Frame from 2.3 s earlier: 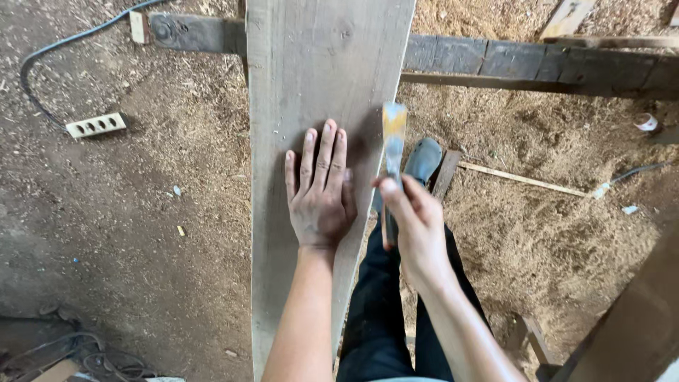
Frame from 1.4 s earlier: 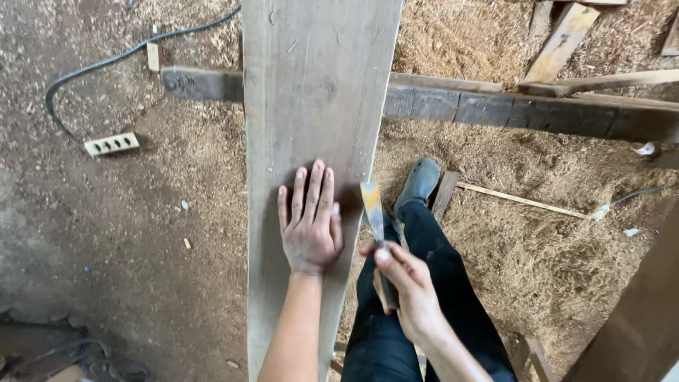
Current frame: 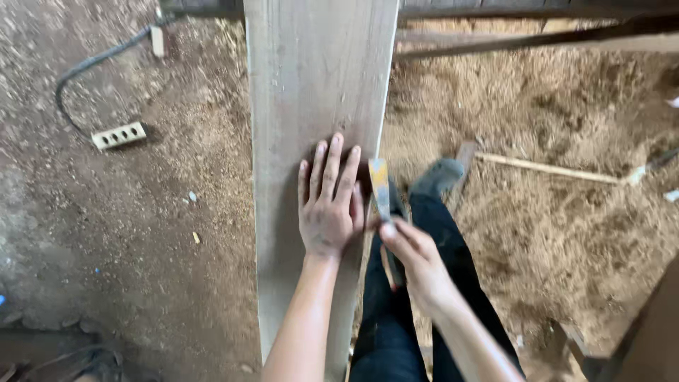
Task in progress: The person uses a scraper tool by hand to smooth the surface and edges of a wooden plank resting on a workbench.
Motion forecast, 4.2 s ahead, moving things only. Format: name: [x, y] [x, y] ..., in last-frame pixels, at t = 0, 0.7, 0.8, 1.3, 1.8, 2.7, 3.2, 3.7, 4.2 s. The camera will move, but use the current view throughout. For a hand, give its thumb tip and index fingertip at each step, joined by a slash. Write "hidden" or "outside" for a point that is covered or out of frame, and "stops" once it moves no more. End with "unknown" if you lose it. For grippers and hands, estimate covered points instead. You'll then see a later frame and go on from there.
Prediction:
rusty metal scraper with dark handle: [385, 220] [389, 222] [390, 195] [387, 225] [389, 213] [389, 194] [384, 206] [375, 236] [390, 222]
right hand: [383, 216]/[366, 221] [390, 221]/[389, 247] [393, 207]/[389, 232] [385, 239]/[385, 259] [382, 219]/[377, 241] [385, 204]/[382, 231] [382, 218]/[379, 245] [368, 223]/[370, 242] [383, 231]/[383, 251]

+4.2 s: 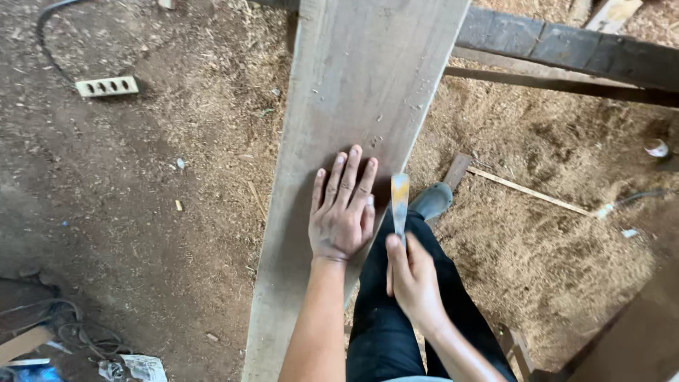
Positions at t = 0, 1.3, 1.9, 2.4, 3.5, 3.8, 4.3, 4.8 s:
rusty metal scraper with dark handle: [400, 233] [411, 189] [416, 222] [410, 207] [411, 189] [437, 139] [495, 173] [460, 111]
right hand: [394, 242]/[389, 259] [399, 200]/[392, 223] [407, 229]/[402, 252] [403, 208]/[396, 231] [407, 197]/[401, 220] [424, 144]/[416, 169] [511, 198]/[522, 153] [529, 27]/[498, 74]

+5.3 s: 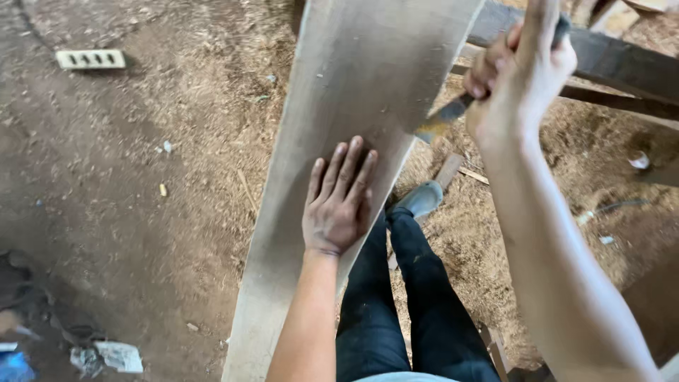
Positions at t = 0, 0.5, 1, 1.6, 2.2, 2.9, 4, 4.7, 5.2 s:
rusty metal scraper with dark handle: [480, 91] [475, 105] [467, 111] [461, 107] [458, 124] [466, 118] [477, 120] [517, 131] [507, 117]
left hand: [366, 187]/[375, 153] [367, 185]/[374, 151] [367, 186]/[374, 151] [365, 187]/[376, 148] [365, 186]/[374, 148] [369, 185]/[378, 147] stops
right hand: [560, 2]/[521, 58] [547, 13]/[511, 64] [537, 25]/[501, 70] [538, 24]/[502, 65] [543, 61]/[509, 86] [588, 59]/[543, 104] [583, 62]/[536, 102] [591, 61]/[542, 98] [594, 22]/[544, 90]

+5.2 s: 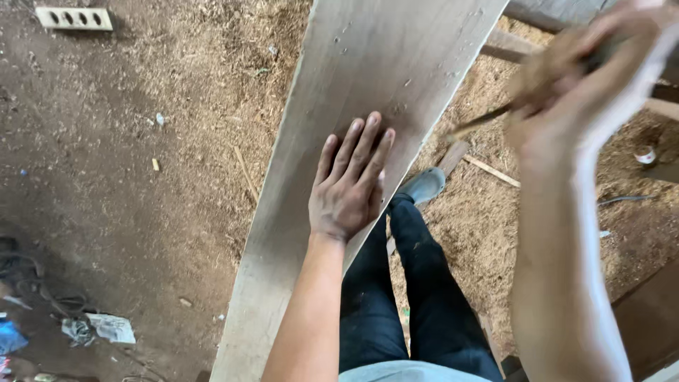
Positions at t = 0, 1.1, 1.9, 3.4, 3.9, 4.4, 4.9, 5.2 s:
rusty metal scraper with dark handle: [522, 101] [560, 203] [585, 181] [502, 78] [464, 93] [456, 102] [494, 94] [512, 91]
left hand: [375, 168]/[387, 132] [434, 209]/[444, 171] [376, 162]/[374, 125] [381, 166]/[385, 139] stops
right hand: [624, 1]/[563, 73] [661, 141]/[625, 177] outside/[651, 172] [513, 18]/[494, 64] outside/[459, 46] [455, 57]/[456, 97] [562, 21]/[532, 77] [552, 5]/[502, 71]

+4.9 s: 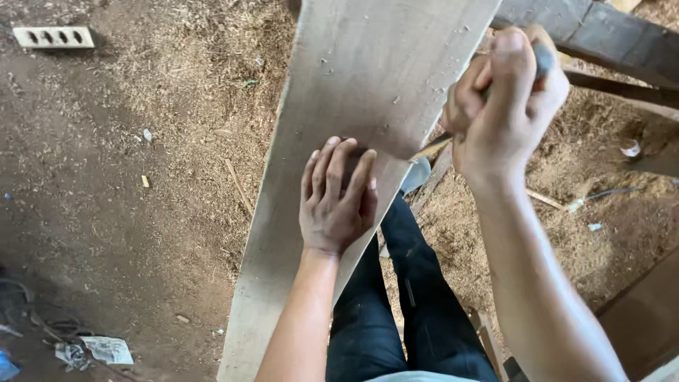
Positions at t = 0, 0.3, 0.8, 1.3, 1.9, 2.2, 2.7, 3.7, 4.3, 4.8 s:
rusty metal scraper with dark handle: [472, 115] [488, 116] [417, 146] [428, 159] [438, 116] [436, 124] [468, 109] [502, 127] [469, 128] [475, 161]
right hand: [533, 47]/[509, 97] [521, 35]/[478, 95] [426, 87]/[421, 115] [439, 61]/[418, 103] [459, 36]/[436, 80] [449, 30]/[424, 66] [491, 28]/[468, 81] [613, 33]/[569, 88] [530, 75]/[514, 102] [530, 141]/[508, 162]

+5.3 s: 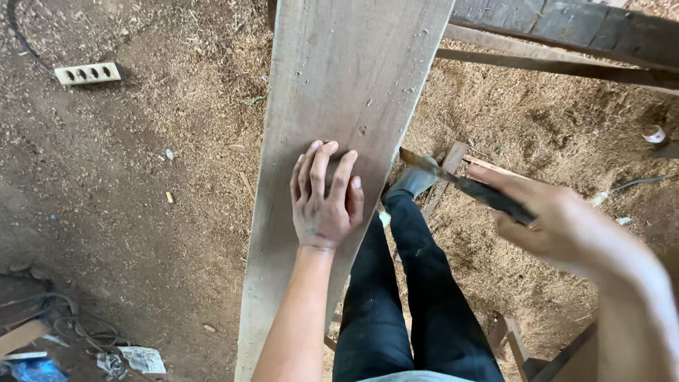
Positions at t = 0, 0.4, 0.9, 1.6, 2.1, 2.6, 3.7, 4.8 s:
rusty metal scraper with dark handle: [464, 185] [422, 237] [409, 219] [403, 238] [419, 203] [416, 216] [406, 202] [393, 226]
left hand: [352, 177]/[351, 153] [356, 176]/[354, 152] [365, 171]/[363, 146] [364, 171]/[361, 146] [364, 173]/[362, 148] [364, 172]/[361, 146] [370, 183]/[369, 142] [369, 187]/[369, 149]
right hand: [489, 219]/[470, 173] [422, 263]/[427, 224] [405, 248]/[415, 215] [402, 254]/[412, 233] [417, 234]/[421, 220] [411, 222]/[416, 207] [402, 235]/[409, 213] [389, 239]/[394, 219]

